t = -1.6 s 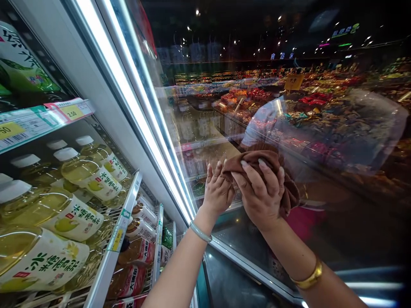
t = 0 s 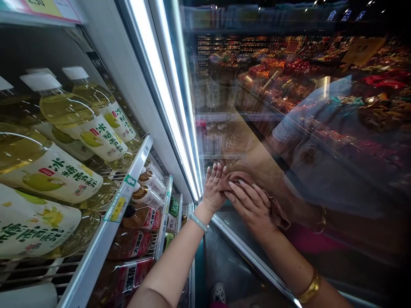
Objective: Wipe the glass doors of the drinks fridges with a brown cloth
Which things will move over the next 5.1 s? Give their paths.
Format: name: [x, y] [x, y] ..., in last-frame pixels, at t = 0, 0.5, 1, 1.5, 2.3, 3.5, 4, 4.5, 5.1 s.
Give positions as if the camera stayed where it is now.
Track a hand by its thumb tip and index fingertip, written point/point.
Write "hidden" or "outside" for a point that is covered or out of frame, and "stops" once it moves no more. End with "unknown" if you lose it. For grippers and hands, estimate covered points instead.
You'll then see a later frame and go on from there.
brown cloth: [252, 192] [260, 208] [281, 225] [321, 252] [357, 293] hidden hidden hidden hidden
beige-framed glass fridge door with green handle: [289, 120] [289, 131] [310, 143] [349, 148] outside hidden hidden hidden hidden
left hand: [227, 184]/[226, 169] [236, 200]/[235, 186] [254, 217]/[256, 203] [282, 238]/[292, 223] [321, 279]/[362, 281] unknown
right hand: [237, 202]/[227, 193] [246, 215]/[231, 210] [270, 238]/[253, 229] [305, 266]/[284, 254] [347, 305]/[331, 296] unknown

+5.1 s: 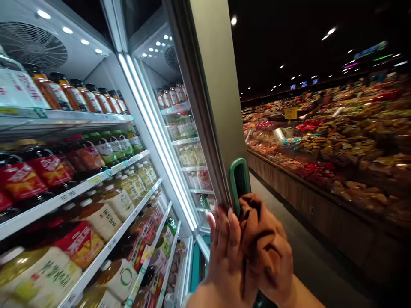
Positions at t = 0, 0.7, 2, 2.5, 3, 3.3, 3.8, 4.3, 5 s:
brown cloth: [260, 240] [228, 270] outside hidden hidden hidden hidden hidden hidden
beige-framed glass fridge door with green handle: [196, 154] [173, 194] [22, 225] outside stops
left hand: [246, 261]/[230, 225] outside/[210, 272] outside unknown
right hand: [254, 258]/[253, 246] [235, 305]/[225, 265] outside unknown

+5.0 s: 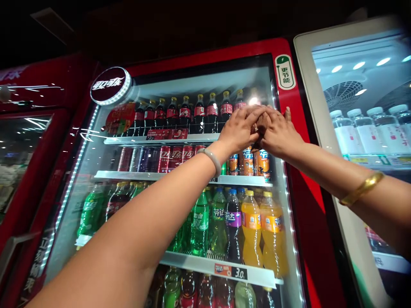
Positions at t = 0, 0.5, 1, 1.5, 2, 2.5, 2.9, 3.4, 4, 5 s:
brown cloth: [259, 128] [235, 122] [226, 130] [225, 131] [231, 127] [223, 120] [219, 130] [198, 140] [191, 134] [174, 127]
left hand: [254, 132]/[262, 111] [233, 126]/[238, 107] [231, 123]/[226, 108] [233, 145]/[227, 125] [233, 129]/[232, 115] [226, 124]/[223, 108] [218, 134]/[219, 119] [197, 146]/[198, 135] [188, 143]/[189, 129] [169, 133]/[170, 120]
right hand: [253, 134]/[256, 109] [232, 127]/[234, 104] [218, 138]/[211, 117] [233, 125]/[234, 106] [233, 127]/[231, 109] [234, 126]/[232, 111] [230, 127]/[229, 111] [208, 124]/[208, 111] [195, 130]/[195, 115] [177, 134]/[183, 118]

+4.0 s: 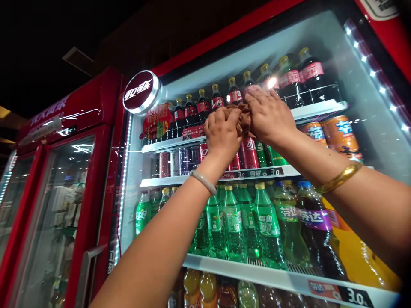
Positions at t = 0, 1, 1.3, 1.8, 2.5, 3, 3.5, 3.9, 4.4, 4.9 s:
brown cloth: [243, 118] [218, 116] [221, 140] [210, 142] [200, 139] [198, 132] [195, 141] [179, 137] [176, 138] [169, 145]
left hand: [239, 130]/[239, 113] [212, 124]/[211, 108] [217, 150]/[218, 135] [206, 148]/[205, 132] [198, 150]/[196, 135] [192, 136]/[191, 121] [187, 143]/[191, 131] [178, 146]/[175, 134] [172, 143]/[170, 131] [167, 149]/[164, 138]
right hand: [250, 111]/[244, 93] [226, 121]/[228, 102] [225, 122]/[224, 105] [218, 129]/[216, 112] [204, 136]/[204, 119] [203, 136]/[204, 119] [199, 137]/[199, 119] [178, 140]/[180, 122] [178, 140]/[183, 121] [171, 151]/[174, 132]

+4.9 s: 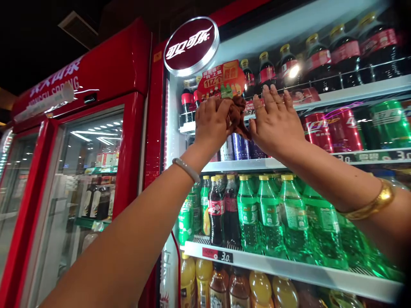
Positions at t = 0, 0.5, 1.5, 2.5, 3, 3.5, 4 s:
brown cloth: [236, 115] [230, 147] [257, 136] [306, 136] [366, 152] [395, 161] outside
left hand: [232, 121]/[231, 105] [224, 153]/[228, 140] [250, 147]/[253, 127] [291, 140]/[303, 122] [349, 152]/[364, 136] [372, 160]/[387, 144] [405, 132]/outside
right hand: [250, 120]/[252, 95] [247, 125]/[249, 98] [270, 131]/[260, 109] [354, 116]/[331, 98] [368, 134]/[361, 101] [406, 133]/[371, 111] outside

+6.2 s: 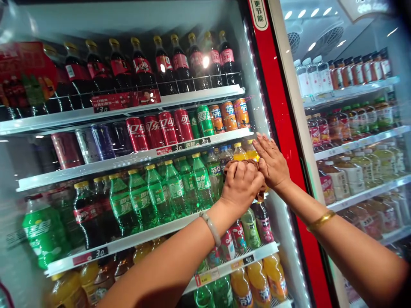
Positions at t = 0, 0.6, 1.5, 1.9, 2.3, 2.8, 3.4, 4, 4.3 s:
brown cloth: [252, 175] [253, 165] [264, 172] [242, 190] [231, 161] [204, 171] [175, 183] [137, 202] [137, 240]
left hand: [255, 178]/[257, 172] [256, 174]/[258, 153] [219, 192]/[208, 172] [217, 195]/[209, 175] [201, 199]/[195, 176] [160, 207]/[145, 187] [121, 219]/[93, 201] [114, 237]/[93, 220] [104, 248]/[83, 231]
right hand: [259, 159]/[255, 141] [255, 178]/[255, 153] [247, 183]/[246, 175] [229, 204]/[226, 197] [214, 171]/[214, 161] [188, 182]/[188, 171] [162, 191]/[162, 180] [125, 215]/[122, 203] [121, 259]/[108, 257]

